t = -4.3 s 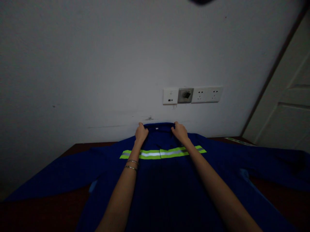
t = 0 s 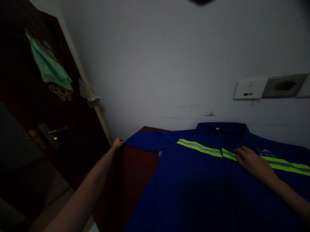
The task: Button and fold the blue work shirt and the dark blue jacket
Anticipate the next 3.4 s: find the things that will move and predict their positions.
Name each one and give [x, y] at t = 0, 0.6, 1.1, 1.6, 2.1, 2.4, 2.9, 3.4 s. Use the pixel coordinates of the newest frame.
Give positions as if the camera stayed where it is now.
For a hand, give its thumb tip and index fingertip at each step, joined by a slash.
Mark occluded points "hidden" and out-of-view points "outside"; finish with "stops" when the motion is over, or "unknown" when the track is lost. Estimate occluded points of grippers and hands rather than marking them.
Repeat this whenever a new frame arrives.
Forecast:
dark blue jacket with reflective stripe: [227, 185] [227, 185] [227, 187] [228, 191] [232, 197] [229, 199] [228, 201] [227, 202]
right hand: [236, 156]/[233, 154] [237, 155]/[234, 154] [237, 155]/[233, 153] [231, 140]/[227, 134] [212, 147]/[207, 150] [206, 160]/[209, 154] [211, 164]/[212, 155] [219, 165]/[216, 158]

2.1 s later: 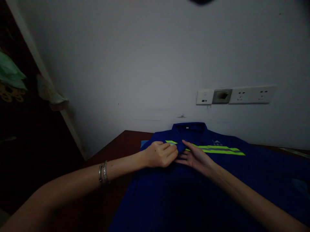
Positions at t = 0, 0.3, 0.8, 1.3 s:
dark blue jacket with reflective stripe: [195, 179] [194, 182] [194, 184] [193, 185]
left hand: [174, 155]/[175, 154] [170, 168]/[172, 164] [160, 155]/[161, 156] [165, 155]/[164, 153]
right hand: [181, 143]/[179, 146] [178, 154]/[180, 149] [181, 157]/[182, 150] [187, 157]/[185, 151]

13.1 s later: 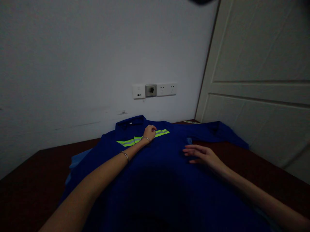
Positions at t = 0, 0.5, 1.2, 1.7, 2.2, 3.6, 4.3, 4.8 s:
dark blue jacket with reflective stripe: [144, 171] [144, 171] [143, 167] [144, 166] [144, 167] [142, 197] [142, 191] [143, 187]
left hand: [153, 131]/[156, 130] [166, 141]/[169, 141] [166, 141]/[169, 142] [166, 141]/[169, 143] [166, 142]/[169, 143] [84, 162]/[110, 171] outside/[80, 226] outside/[78, 223]
right hand: [190, 151]/[184, 148] [238, 142]/[233, 137] [219, 136]/[220, 132] [213, 136]/[218, 137] [220, 133]/[219, 133] [113, 137]/[119, 138] [143, 187]/[144, 181] [186, 147]/[181, 144]

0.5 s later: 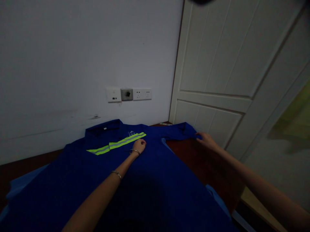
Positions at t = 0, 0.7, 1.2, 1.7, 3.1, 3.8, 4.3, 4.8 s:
dark blue jacket with reflective stripe: [119, 177] [120, 175] [121, 173] [120, 175] [117, 208] [118, 202] [119, 197] [119, 194]
left hand: [143, 144]/[146, 144] [143, 144]/[146, 145] [143, 145]/[146, 145] [143, 145]/[146, 146] [34, 180]/[74, 185] outside outside outside
right hand: [197, 139]/[195, 135] [186, 135]/[187, 132] [182, 135]/[185, 136] [186, 133]/[186, 133] [75, 144]/[84, 145] [116, 194]/[117, 188] [160, 148]/[156, 145] [160, 143]/[159, 144]

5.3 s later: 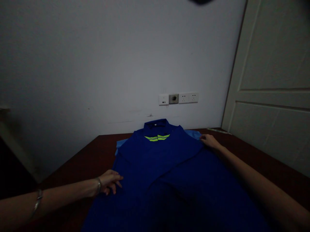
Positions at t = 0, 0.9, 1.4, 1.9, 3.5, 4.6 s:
left hand: [125, 176]/[121, 176] [124, 166]/[119, 174] [122, 164]/[119, 170] [123, 165]/[121, 173] [127, 181]/[121, 186] [153, 144]/[155, 144]
right hand: [202, 140]/[199, 139] [183, 131]/[186, 134] [186, 131]/[187, 132] [187, 132]/[188, 132] [193, 160]/[194, 164] [187, 158]/[188, 160]

